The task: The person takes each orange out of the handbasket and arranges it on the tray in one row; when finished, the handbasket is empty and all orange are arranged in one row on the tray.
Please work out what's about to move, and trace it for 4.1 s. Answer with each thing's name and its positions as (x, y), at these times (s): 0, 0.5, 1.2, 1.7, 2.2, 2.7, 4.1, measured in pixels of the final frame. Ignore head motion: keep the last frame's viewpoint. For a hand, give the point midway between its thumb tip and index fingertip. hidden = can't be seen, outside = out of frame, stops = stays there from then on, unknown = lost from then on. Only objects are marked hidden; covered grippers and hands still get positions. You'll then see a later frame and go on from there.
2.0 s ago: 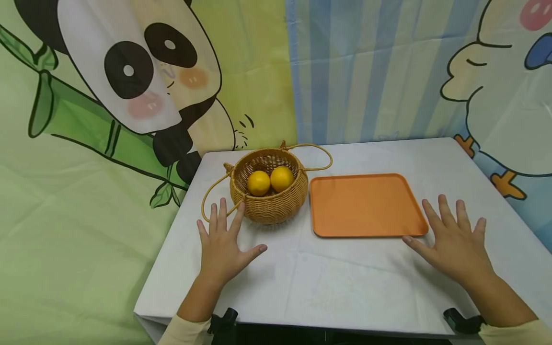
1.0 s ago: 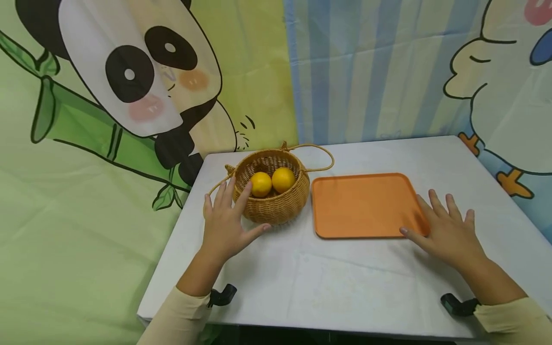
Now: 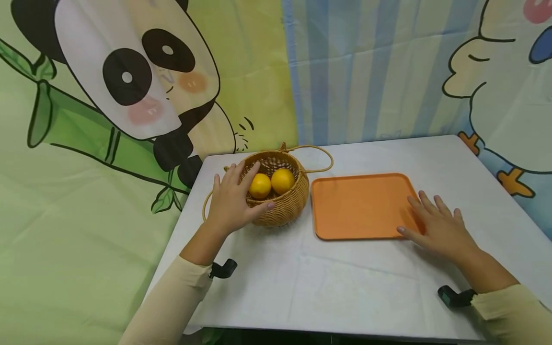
left hand: (264, 183) (266, 175) (271, 171) (273, 169) (277, 168) (281, 167) (282, 166)

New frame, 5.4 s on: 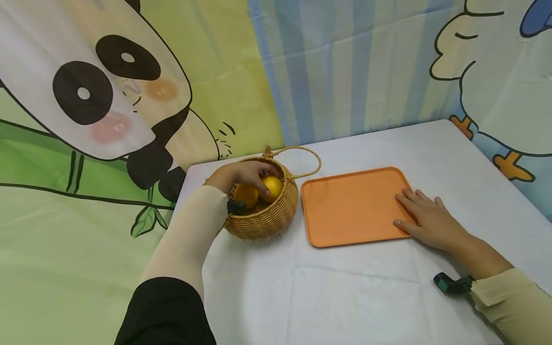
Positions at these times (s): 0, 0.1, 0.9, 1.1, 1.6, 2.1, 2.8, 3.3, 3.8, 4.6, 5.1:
orange: (271, 188) (271, 188) (271, 188) (271, 188) (271, 188) (269, 188) (268, 185) (265, 177) (268, 168) (293, 165) (314, 167)
left hand: (274, 186) (273, 186) (273, 187) (273, 187) (272, 187) (271, 186) (269, 182) (263, 173) (265, 163) (290, 161) (312, 164)

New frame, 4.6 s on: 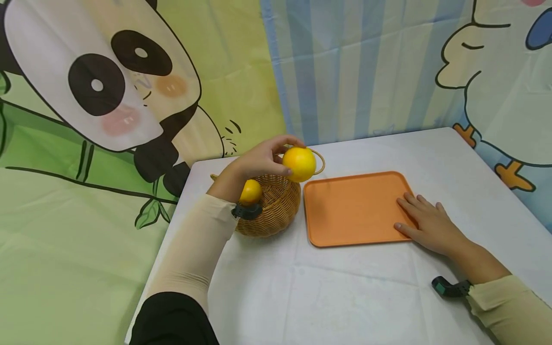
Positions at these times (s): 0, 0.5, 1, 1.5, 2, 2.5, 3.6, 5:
orange: (299, 164) (320, 166) (334, 169) (349, 173) (357, 177) (358, 180) stops
left hand: (297, 160) (318, 163) (333, 166) (350, 169) (357, 174) (358, 179) stops

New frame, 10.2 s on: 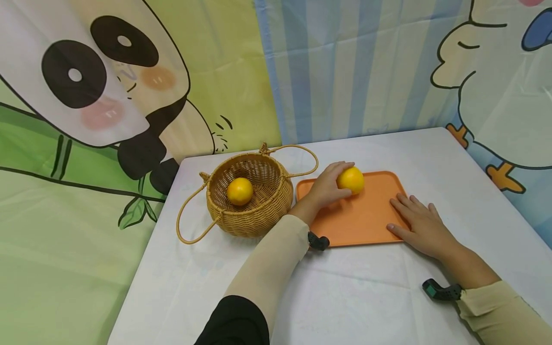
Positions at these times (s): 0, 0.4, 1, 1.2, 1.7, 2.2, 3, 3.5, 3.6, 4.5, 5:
left hand: (351, 178) (352, 178) (354, 177) (356, 176) (362, 172) (368, 166) (342, 146) (312, 136) (307, 135) (264, 126) (257, 141)

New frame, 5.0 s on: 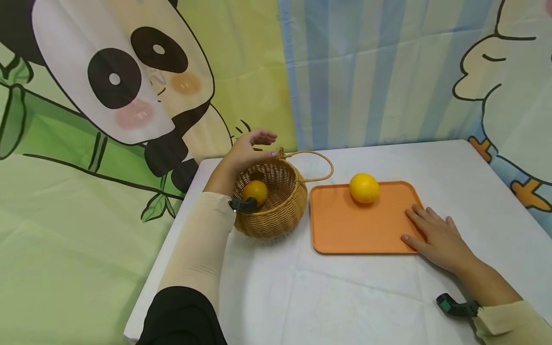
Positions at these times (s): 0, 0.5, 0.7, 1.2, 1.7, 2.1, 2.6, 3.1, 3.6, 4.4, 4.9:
left hand: (274, 145) (271, 157) (271, 163) (274, 180) (273, 185) (272, 188) (272, 188) (271, 189) (271, 191) (270, 194) (273, 190)

